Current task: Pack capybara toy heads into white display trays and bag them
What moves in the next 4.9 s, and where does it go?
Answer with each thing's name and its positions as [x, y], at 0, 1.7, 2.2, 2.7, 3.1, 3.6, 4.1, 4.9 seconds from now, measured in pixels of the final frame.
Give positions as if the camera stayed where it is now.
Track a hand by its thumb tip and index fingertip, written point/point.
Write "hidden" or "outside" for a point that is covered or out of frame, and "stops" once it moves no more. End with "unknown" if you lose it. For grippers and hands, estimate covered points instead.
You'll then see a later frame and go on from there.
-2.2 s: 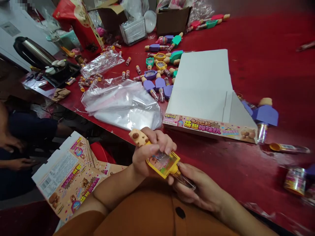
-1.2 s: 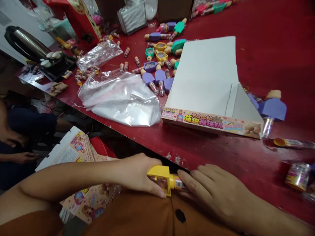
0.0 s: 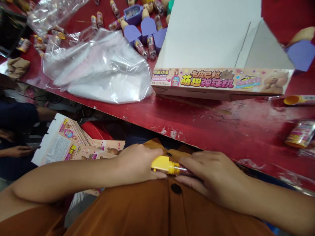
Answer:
yellow capybara toy: [159, 165] [117, 131] [155, 139] [176, 127] [177, 158] [170, 176] [163, 168] [167, 169]
clear candy tube with yellow cap: [182, 170] [261, 129] [195, 102] stops
clear candy tube with yellow cap: [300, 100] [300, 100] [304, 87] [226, 123] [202, 164] [193, 185] [188, 175] [184, 168]
left hand: [164, 175]/[158, 163] [108, 125]/[120, 128] [166, 148]/[158, 132] [191, 134]/[182, 126] [189, 174]/[180, 163] [177, 193]/[170, 180] [173, 186]/[164, 172] [166, 176]/[161, 164]
right hand: [177, 175]/[180, 174] [253, 130]/[252, 118] outside [224, 127]/[224, 125] [202, 167]/[201, 156] [189, 188]/[192, 188] [182, 179]/[183, 177] [175, 171]/[181, 177]

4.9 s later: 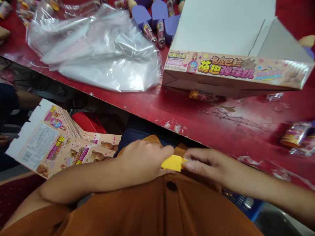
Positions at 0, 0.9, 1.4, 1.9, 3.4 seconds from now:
yellow capybara toy: [171, 163] [158, 137] [171, 128] hidden hidden
clear candy tube with yellow cap: [187, 163] [197, 137] [182, 102] hidden hidden
left hand: [169, 171]/[164, 158] [167, 147]/[157, 139] [170, 137]/[175, 111] [102, 26]/[116, 42] unknown
right hand: [184, 165]/[186, 172] [204, 124]/[194, 124] [184, 121]/[176, 110] unknown

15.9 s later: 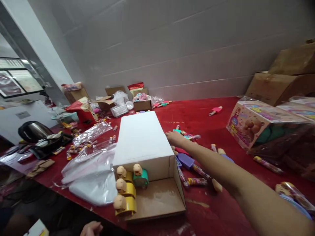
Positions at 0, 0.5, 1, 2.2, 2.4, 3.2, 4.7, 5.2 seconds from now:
green capybara toy: hidden [205, 223] [166, 194] [136, 192] stops
green capybara toy: hidden hidden hidden [196, 135] [191, 143] [147, 213] [134, 211] [134, 211]
red capybara toy: hidden [183, 154] [183, 154] [183, 154] [183, 154] hidden [178, 147] [215, 223]
right hand: [164, 140]/[166, 138] [220, 228]/[212, 226] [171, 183]/[175, 183] [191, 143]/[190, 138] unknown

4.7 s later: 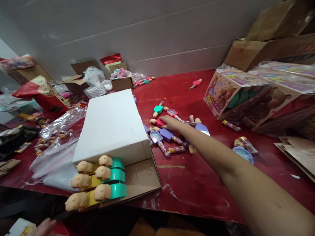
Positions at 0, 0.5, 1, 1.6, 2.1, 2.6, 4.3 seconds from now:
red capybara toy: [160, 123] [188, 182] [130, 171] [130, 161] [130, 161] [130, 161] hidden
red capybara toy: [172, 112] [172, 112] [172, 112] [172, 112] [178, 103] [178, 227] hidden
right hand: [162, 124]/[161, 120] [190, 183]/[176, 171] [126, 166]/[129, 166] [143, 150]/[143, 147] [180, 119]/[182, 112] [175, 192]/[172, 183] [185, 89]/[192, 86]

